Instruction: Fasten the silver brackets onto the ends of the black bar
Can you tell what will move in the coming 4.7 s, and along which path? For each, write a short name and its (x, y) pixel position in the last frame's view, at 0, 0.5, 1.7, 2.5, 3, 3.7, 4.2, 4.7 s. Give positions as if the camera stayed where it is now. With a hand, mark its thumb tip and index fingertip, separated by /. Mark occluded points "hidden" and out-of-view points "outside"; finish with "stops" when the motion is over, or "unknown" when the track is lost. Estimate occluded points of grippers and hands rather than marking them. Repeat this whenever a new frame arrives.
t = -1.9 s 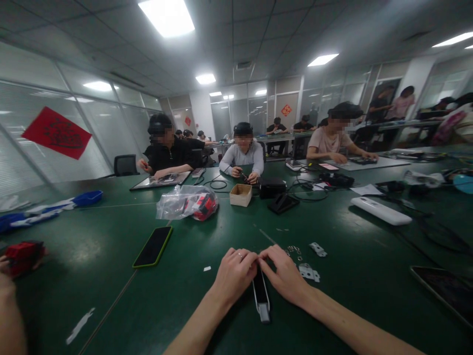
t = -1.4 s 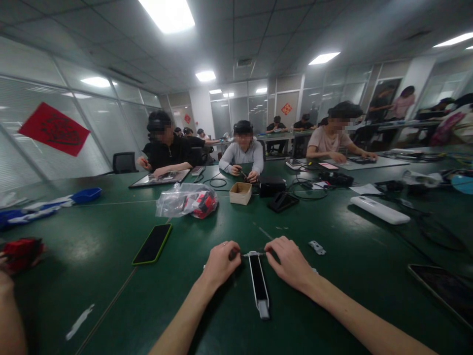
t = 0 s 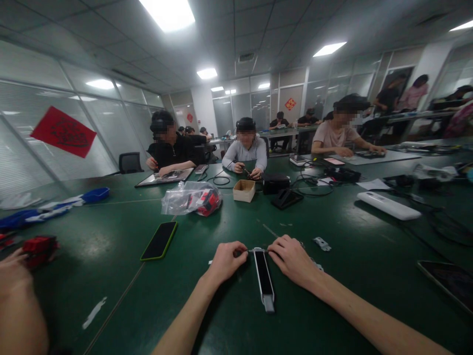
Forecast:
right hand: (272, 251)/(268, 253) (272, 251)/(268, 253) (271, 251)/(268, 252) (272, 250)/(268, 252) (272, 250)/(268, 252) (272, 251)/(268, 252) (271, 251)/(267, 252) (285, 237)/(281, 236)

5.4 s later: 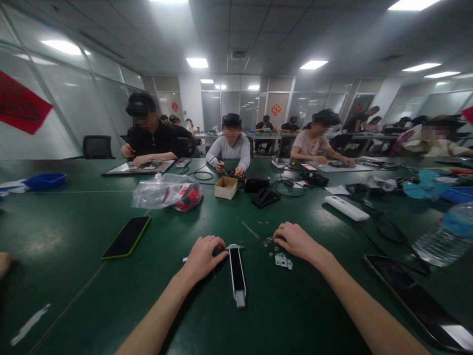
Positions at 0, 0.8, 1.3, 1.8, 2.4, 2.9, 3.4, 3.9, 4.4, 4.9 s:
left hand: (227, 253)/(225, 250) (226, 253)/(225, 251) (226, 254)/(225, 251) (229, 256)/(230, 243) (235, 252)/(236, 251) (219, 248)/(221, 247) (219, 254)/(222, 252) (222, 254)/(223, 252) (223, 253)/(224, 251) (225, 253)/(226, 249)
right hand: (276, 239)/(274, 241) (277, 238)/(278, 243) (275, 237)/(278, 241) (248, 244)/(244, 247) (239, 251)/(237, 254) (247, 248)/(244, 245) (244, 249)/(241, 248) stops

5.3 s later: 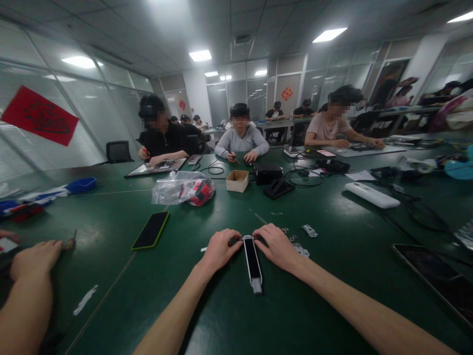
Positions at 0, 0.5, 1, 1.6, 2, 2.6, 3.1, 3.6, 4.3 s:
left hand: (243, 242)/(243, 240) (241, 242)/(242, 240) (240, 243)/(241, 238) (239, 243)/(240, 238) (239, 243)/(240, 237) (239, 244)/(240, 237) (250, 250)/(247, 238) (252, 248)/(250, 246) (236, 241)/(234, 239)
right hand: (256, 240)/(253, 238) (257, 240)/(254, 238) (263, 236)/(258, 229) (298, 231)/(296, 233) (295, 235)/(295, 237) (293, 232)/(298, 237) (260, 238)/(259, 242) (254, 244)/(253, 249) (262, 237)/(257, 234)

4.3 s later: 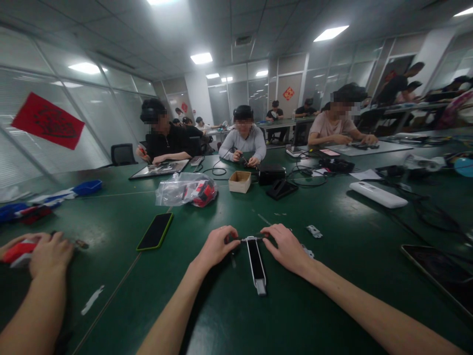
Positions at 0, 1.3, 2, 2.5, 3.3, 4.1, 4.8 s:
right hand: (265, 238)/(261, 234) (265, 240)/(259, 239) (265, 240)/(259, 240) (272, 232)/(266, 231) (301, 209)/(297, 209) (285, 232)/(282, 235) (282, 231)/(284, 233)

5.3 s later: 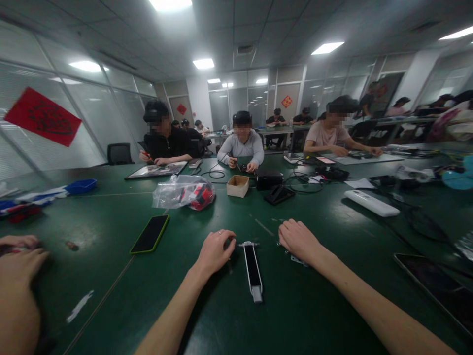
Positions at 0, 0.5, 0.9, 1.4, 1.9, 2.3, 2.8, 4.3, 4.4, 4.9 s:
left hand: (234, 240)/(237, 238) (247, 251)/(248, 245) (252, 251)/(253, 249) (238, 245)/(241, 242) (235, 250)/(237, 247) (236, 250)/(239, 248) (238, 249)/(240, 247) (241, 248)/(243, 244) (241, 248)/(243, 241) (241, 246)/(241, 236)
right hand: (280, 234)/(281, 236) (258, 247)/(256, 249) (256, 248)/(254, 252) (259, 245)/(256, 245) (262, 244)/(259, 244) (261, 244)/(258, 245) (261, 245)/(258, 245) (279, 230)/(276, 228) (289, 224)/(286, 224) (289, 233)/(286, 235)

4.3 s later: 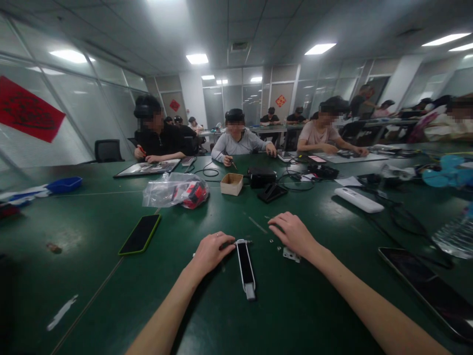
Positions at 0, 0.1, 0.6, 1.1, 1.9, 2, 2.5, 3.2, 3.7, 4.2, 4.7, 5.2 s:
left hand: (234, 246)/(236, 242) (235, 246)/(236, 239) (235, 244)/(235, 234) (235, 244)/(235, 234) (231, 239)/(232, 230) (235, 243)/(235, 234) (248, 252)/(246, 249) (230, 244)/(232, 243) (230, 246)/(232, 245) (231, 246)/(233, 246) stops
right hand: (272, 227)/(270, 226) (282, 222)/(279, 221) (282, 230)/(279, 232) (282, 231)/(284, 235) (273, 227)/(272, 231) (264, 232)/(262, 237) (250, 248)/(247, 252) (253, 243)/(249, 245) (255, 242)/(251, 242) (254, 242)/(251, 244) (254, 242)/(251, 244) (264, 238)/(259, 236)

